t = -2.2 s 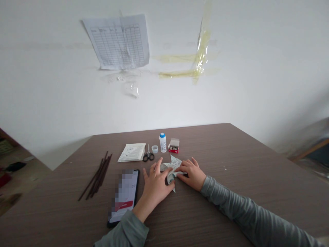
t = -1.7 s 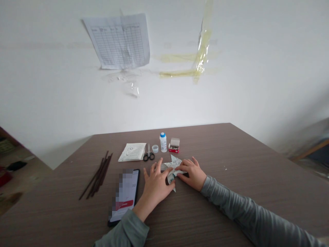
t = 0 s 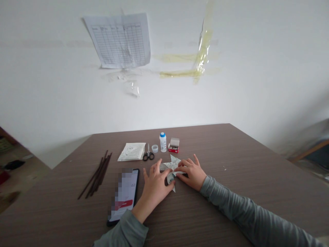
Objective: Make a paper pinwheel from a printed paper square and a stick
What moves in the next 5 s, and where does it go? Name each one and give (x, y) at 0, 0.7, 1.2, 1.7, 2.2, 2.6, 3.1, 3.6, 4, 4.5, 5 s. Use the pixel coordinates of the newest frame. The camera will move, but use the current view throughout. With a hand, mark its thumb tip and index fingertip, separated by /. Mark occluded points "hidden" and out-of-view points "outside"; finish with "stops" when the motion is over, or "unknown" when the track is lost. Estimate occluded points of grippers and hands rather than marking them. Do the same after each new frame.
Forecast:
left hand: (169, 182)/(172, 172) (171, 181)/(174, 170) (170, 182)/(173, 169) (167, 180)/(171, 167) (162, 177)/(164, 166) (160, 176)/(162, 165) (158, 176)/(162, 167) (160, 176)/(163, 169) (164, 175)/(164, 169) (165, 180)/(164, 168) (158, 173)/(159, 165)
right hand: (177, 174)/(172, 173) (178, 174)/(172, 173) (177, 174)/(172, 173) (178, 173)/(173, 173) (179, 170)/(175, 170) (183, 169)/(179, 168) (185, 168)/(180, 170) (184, 170)/(179, 171) (182, 172)/(179, 171) (181, 172)/(179, 172) (183, 157)/(177, 156)

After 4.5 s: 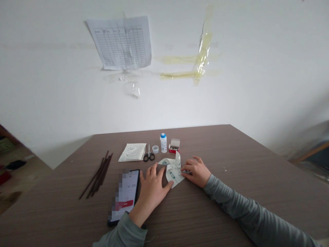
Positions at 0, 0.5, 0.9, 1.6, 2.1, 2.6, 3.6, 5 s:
white glue bottle with blue top: (163, 143) (163, 143) (163, 143) (163, 144) (168, 141) (187, 147) (180, 155) (186, 149)
left hand: (165, 181)/(165, 169) (158, 173)/(160, 165) (157, 172)/(158, 165) (157, 173)/(158, 166) (157, 174)/(160, 168) (159, 175)/(162, 169) stops
right hand: (182, 173)/(180, 173) (183, 158)/(178, 157) (172, 150)/(164, 147) (171, 151)/(158, 145) (177, 147)/(163, 140) (180, 152)/(180, 149) (173, 160)/(177, 162) (186, 151)/(183, 147)

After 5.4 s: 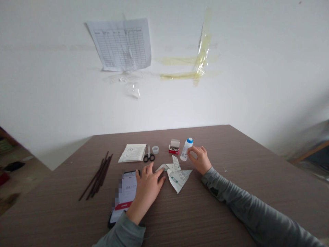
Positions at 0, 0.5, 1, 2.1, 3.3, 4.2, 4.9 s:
printed paper pinwheel: (176, 174) (176, 174) (177, 175) (173, 175) (172, 172) stops
white glue bottle with blue top: (187, 150) (185, 152) (185, 152) hidden (164, 144) stops

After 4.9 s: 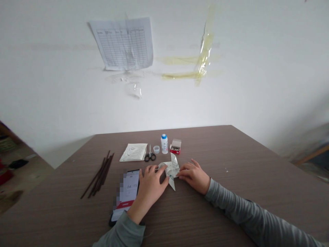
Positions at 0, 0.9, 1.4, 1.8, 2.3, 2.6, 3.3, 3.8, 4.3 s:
left hand: (163, 176)/(166, 167) (165, 180)/(170, 168) (168, 179)/(172, 167) stops
right hand: (180, 175)/(174, 178) (179, 169)/(176, 172) (179, 171)/(177, 173) (179, 171)/(176, 174) (179, 172)/(175, 172) stops

